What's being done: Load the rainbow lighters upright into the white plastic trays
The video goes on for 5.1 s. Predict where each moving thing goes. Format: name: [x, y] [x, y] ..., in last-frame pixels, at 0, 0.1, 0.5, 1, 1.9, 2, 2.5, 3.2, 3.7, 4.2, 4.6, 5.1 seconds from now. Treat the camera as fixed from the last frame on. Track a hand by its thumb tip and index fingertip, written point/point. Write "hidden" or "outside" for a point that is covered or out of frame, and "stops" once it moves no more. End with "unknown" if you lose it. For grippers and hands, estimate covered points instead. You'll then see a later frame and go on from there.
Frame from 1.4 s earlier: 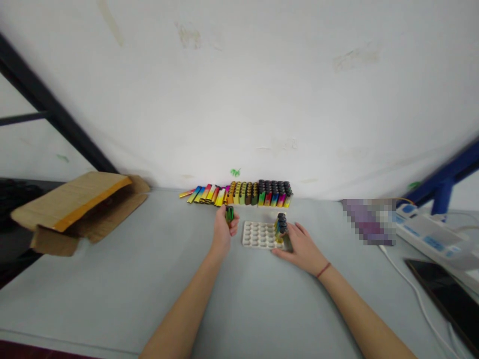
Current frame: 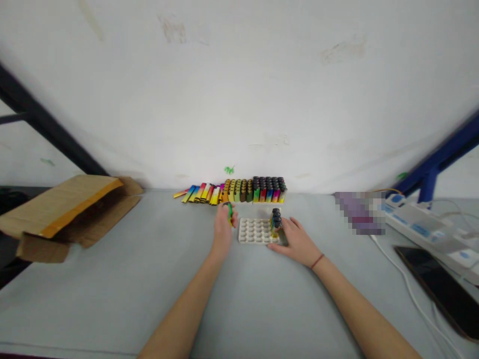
green rainbow lighter: [231, 212] [241, 218] [271, 233] [273, 234] [277, 234] stops
orange-yellow lighter: hidden hidden hidden hidden hidden hidden hidden hidden hidden hidden [203, 203] [235, 203]
blue rainbow lighter: hidden hidden hidden hidden hidden hidden hidden [178, 201] [213, 215] [218, 218] stops
left hand: [227, 202]/[233, 211] [241, 207]/[242, 210] [273, 235]/[275, 231] [274, 236]/[276, 231] [224, 199]/[227, 192] [191, 189]/[194, 182] [194, 192]/[199, 189] [185, 206]/[186, 199] [213, 217]/[207, 206] [217, 205]/[219, 196] [210, 201]/[208, 196] [246, 198]/[239, 199]

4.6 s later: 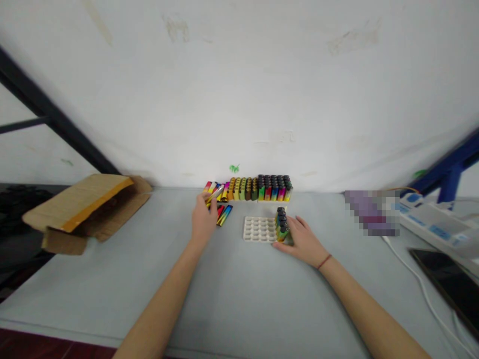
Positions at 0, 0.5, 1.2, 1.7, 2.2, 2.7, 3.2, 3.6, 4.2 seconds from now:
orange-yellow lighter: [209, 200] [240, 201] [240, 215] [237, 214] [238, 214] [251, 214] [266, 214] [270, 216] [272, 214]
left hand: [216, 199]/[214, 194] [251, 196]/[244, 197] [236, 200]/[241, 220] [232, 202]/[239, 218] [234, 206]/[240, 218] unknown

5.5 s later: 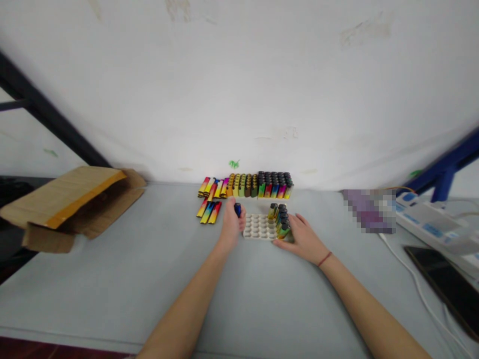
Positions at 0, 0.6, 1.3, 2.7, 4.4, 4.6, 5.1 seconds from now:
blue rainbow lighter: [238, 210] [237, 210] [244, 208] [273, 216] stops
red rainbow lighter: hidden hidden hidden hidden [235, 202] [240, 203] [233, 212]
left hand: [232, 195]/[240, 216] [231, 196]/[239, 216] [242, 198]/[246, 203] [268, 218]/[273, 209] [242, 194]/[243, 201] [240, 192]/[243, 202] [229, 198]/[236, 213]

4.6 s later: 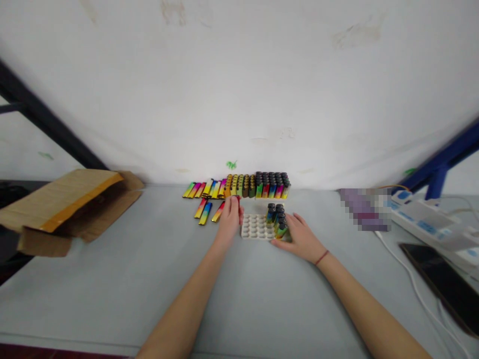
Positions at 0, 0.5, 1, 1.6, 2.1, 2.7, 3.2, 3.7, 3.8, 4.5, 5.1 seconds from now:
red rainbow lighter: [237, 203] [231, 212] [231, 211] [229, 211] [230, 211] [245, 210] [265, 216] [268, 219] stops
red rainbow lighter: [218, 212] [218, 212] [218, 212] [218, 212] [218, 212] [218, 212] [218, 212] [218, 212] [218, 212] [226, 208] [235, 208]
left hand: [237, 193]/[241, 202] [226, 198]/[234, 213] [227, 201]/[232, 213] [225, 203]/[231, 213] [224, 199]/[231, 213] [253, 207]/[253, 205] [268, 218]/[270, 212] [270, 221]/[272, 215] [271, 222]/[274, 217] [228, 209]/[224, 205] [232, 193]/[236, 201]

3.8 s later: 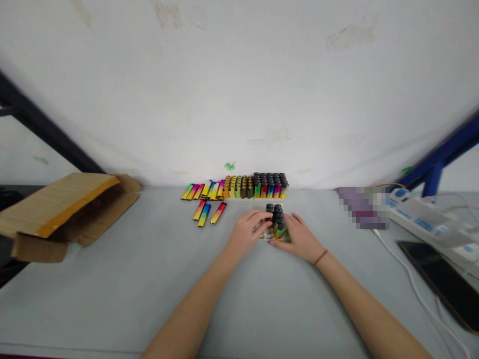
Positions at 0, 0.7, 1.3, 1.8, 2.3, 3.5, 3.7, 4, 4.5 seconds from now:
red rainbow lighter: [218, 213] [225, 209] [234, 209] [237, 210] [233, 214] [246, 216] [256, 215] [264, 222] [269, 225]
left hand: [269, 223]/[273, 217] [226, 211]/[222, 207] [231, 195]/[234, 203] [230, 192]/[242, 203] [229, 200]/[233, 217] [247, 203]/[251, 213] [261, 213]/[262, 214] [270, 223]/[272, 218] [273, 228]/[277, 220]

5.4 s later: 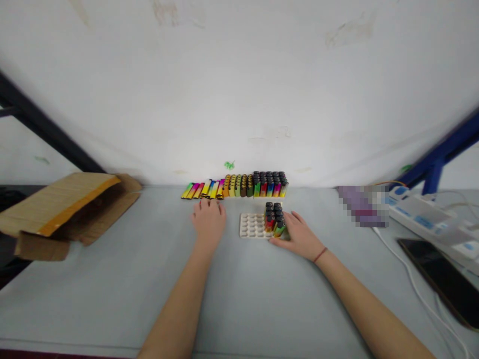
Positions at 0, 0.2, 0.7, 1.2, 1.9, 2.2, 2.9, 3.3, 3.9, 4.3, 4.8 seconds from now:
blue rainbow lighter: hidden hidden [219, 209] [224, 204] [227, 207] [228, 208] [230, 210] [230, 211] [252, 214] [264, 222] [269, 228]
left hand: [219, 205]/[218, 204] [209, 208]/[208, 208] [219, 211]/[218, 209] [228, 205]/[226, 201] [222, 193]/[231, 209] [224, 198]/[231, 210] [224, 202]/[231, 213] [225, 203]/[231, 213] [254, 207]/[255, 210] [267, 220]/[270, 219] [266, 223]/[267, 218]

